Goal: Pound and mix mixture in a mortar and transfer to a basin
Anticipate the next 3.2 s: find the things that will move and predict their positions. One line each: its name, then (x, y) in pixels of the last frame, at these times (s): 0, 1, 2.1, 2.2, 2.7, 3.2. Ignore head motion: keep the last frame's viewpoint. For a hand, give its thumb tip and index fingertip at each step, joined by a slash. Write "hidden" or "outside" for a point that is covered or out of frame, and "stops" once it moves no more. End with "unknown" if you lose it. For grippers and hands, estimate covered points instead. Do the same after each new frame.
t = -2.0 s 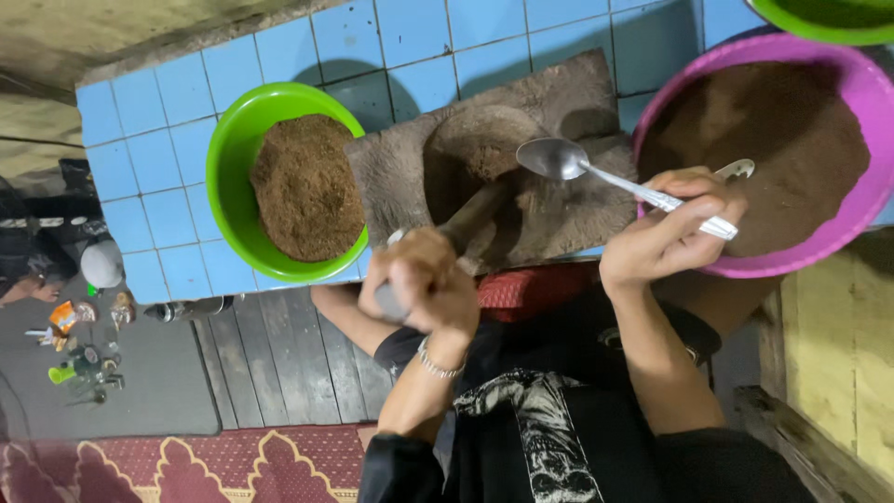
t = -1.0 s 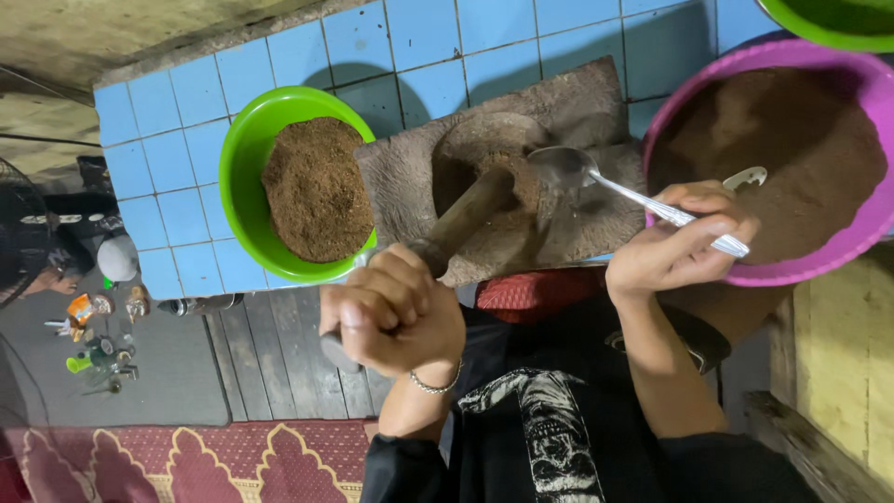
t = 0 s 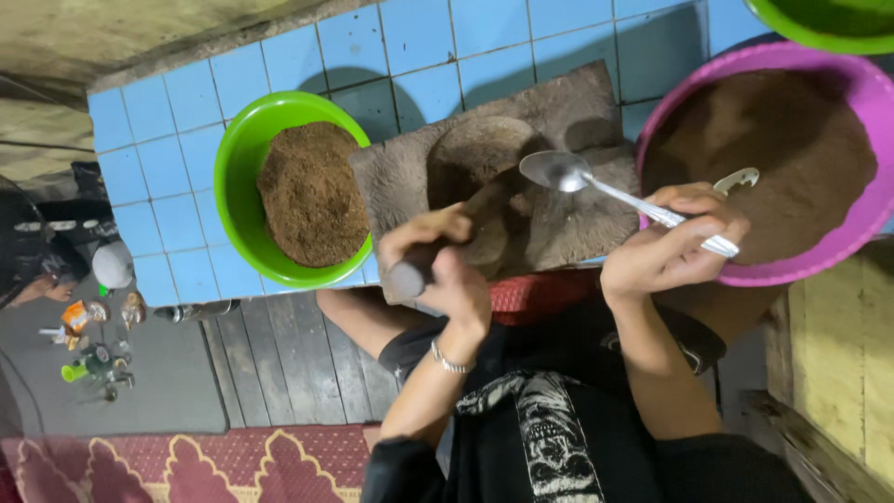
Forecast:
dark pestle: (455, 232) (441, 230) (419, 287) (425, 283) (445, 240) (461, 210)
left hand: (437, 256)/(438, 242) (399, 211)/(421, 246) (342, 425)/(373, 407) (328, 458)/(371, 388) (409, 241)/(408, 262) (451, 267)/(434, 235)

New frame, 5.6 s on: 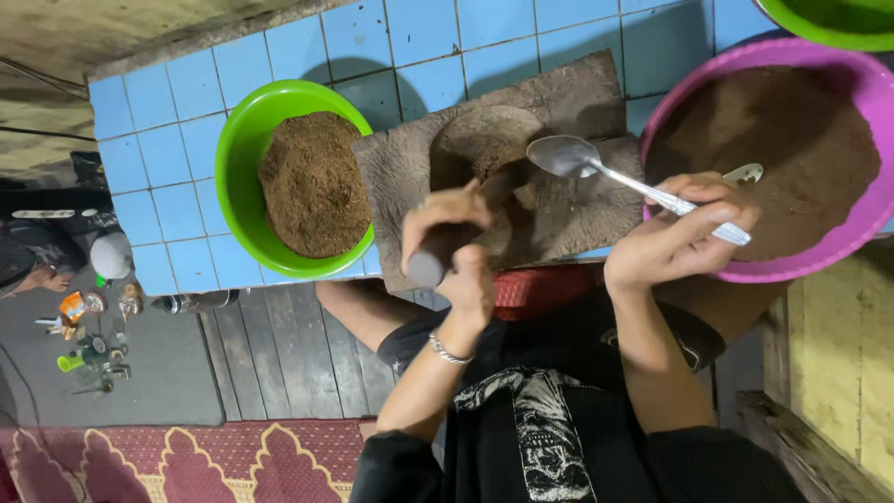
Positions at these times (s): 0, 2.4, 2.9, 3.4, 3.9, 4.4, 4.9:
dark pestle: (469, 218) (466, 206) (426, 267) (466, 223) (462, 225) (441, 236) (458, 240)
metal spoon: (637, 186) (636, 191) (638, 187) (634, 192) (633, 189) (628, 192) (625, 200)
left hand: (458, 257)/(458, 226) (458, 241)/(439, 215) (326, 374)/(366, 377) (427, 218)/(441, 253) (378, 249)/(400, 282) (385, 282)/(416, 305) (439, 260)/(444, 262)
right hand: (730, 208)/(696, 207) (727, 210)/(692, 206) (728, 208)/(692, 204) (726, 208)/(690, 205) (727, 208)/(692, 207) (717, 211)/(682, 200) (711, 203)/(678, 201)

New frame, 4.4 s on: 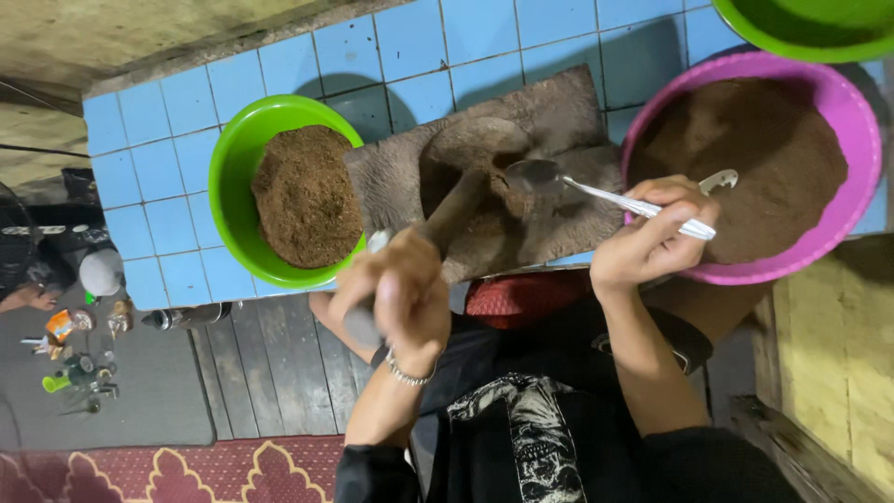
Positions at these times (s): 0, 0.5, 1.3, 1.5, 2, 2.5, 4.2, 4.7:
dark pestle: (430, 240) (447, 244) (423, 236) (417, 234) (454, 229) (433, 248) (463, 232) (431, 259)
left hand: (377, 285)/(407, 308) (428, 263)/(434, 266) (378, 248)/(378, 246) (356, 224)/(381, 262) (462, 235)/(458, 249) (435, 260)/(430, 285) (426, 267)/(445, 249) (350, 368)/(387, 372)

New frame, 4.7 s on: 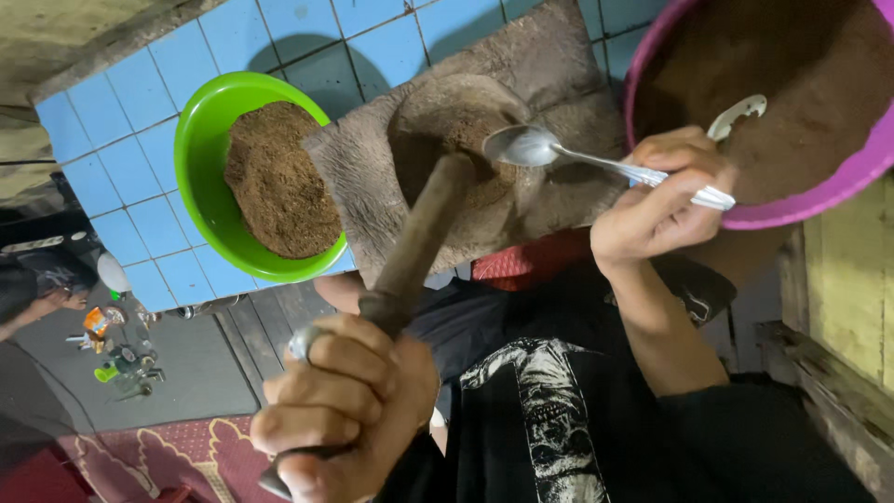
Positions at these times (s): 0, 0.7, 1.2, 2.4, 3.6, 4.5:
dark pestle: (398, 279) (393, 263) (409, 233) (414, 219) (382, 264) (426, 229)
left hand: (315, 424)/(361, 417) (333, 319)/(363, 344) (361, 248)/(389, 289) (399, 188)/(406, 250) (326, 306)/(334, 352) (420, 211)/(426, 240)

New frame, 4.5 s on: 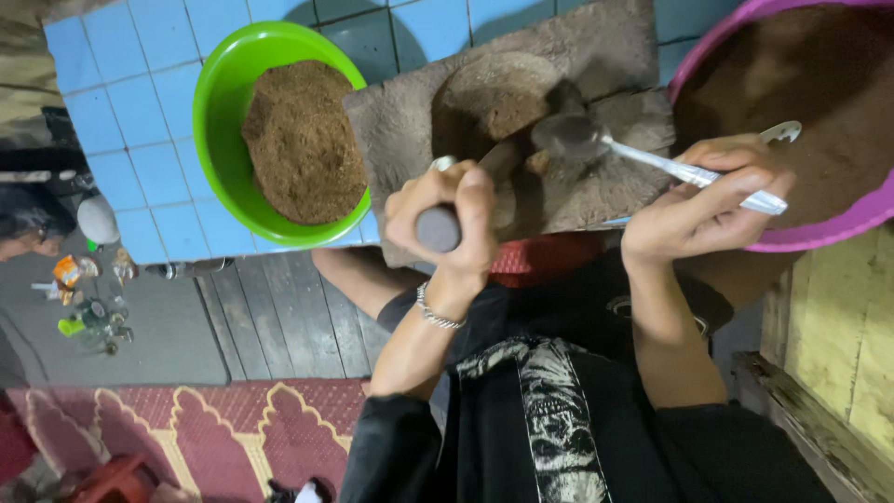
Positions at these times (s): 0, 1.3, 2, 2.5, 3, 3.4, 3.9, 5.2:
dark pestle: (475, 187) (449, 193) (419, 215) (462, 200) (475, 194) (432, 209) (475, 197) (378, 197)
metal spoon: (657, 162) (660, 152) (657, 153) (655, 159) (655, 158) (667, 146) (661, 151) (567, 124)
left hand: (473, 167)/(473, 199) (439, 206)/(435, 271) (351, 273)/(358, 293) (452, 193)/(447, 234) (466, 178)/(457, 235) (416, 194)/(404, 252) (463, 186)/(455, 237) (258, 196)/(271, 224)
right hand: (759, 172)/(720, 163) (766, 168)/(725, 158) (761, 171)/(721, 162) (763, 170)/(720, 164) (766, 175)/(726, 163) (773, 174)/(736, 162) (769, 174)/(726, 166) (544, 146)/(561, 155)

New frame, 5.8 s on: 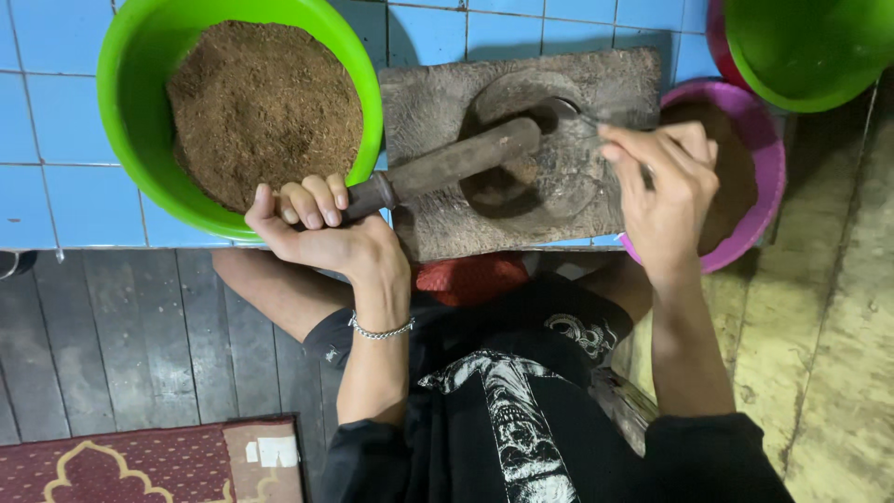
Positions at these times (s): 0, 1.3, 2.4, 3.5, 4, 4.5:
dark pestle: (408, 180) (387, 160) (395, 157) stops
metal spoon: (603, 127) (546, 152) (539, 181) (569, 179) (544, 166) (573, 155)
left hand: (263, 190)/(290, 222) (227, 197)/(280, 197) (233, 188)/(277, 198) (244, 182)/(287, 195) (245, 176)/(289, 191) (246, 174)/(278, 186)
right hand: (605, 151)/(595, 150) (547, 180)/(538, 178) (553, 195)/(554, 194) (580, 188)/(572, 189) (555, 175)/(549, 168) (577, 169)/(575, 165)

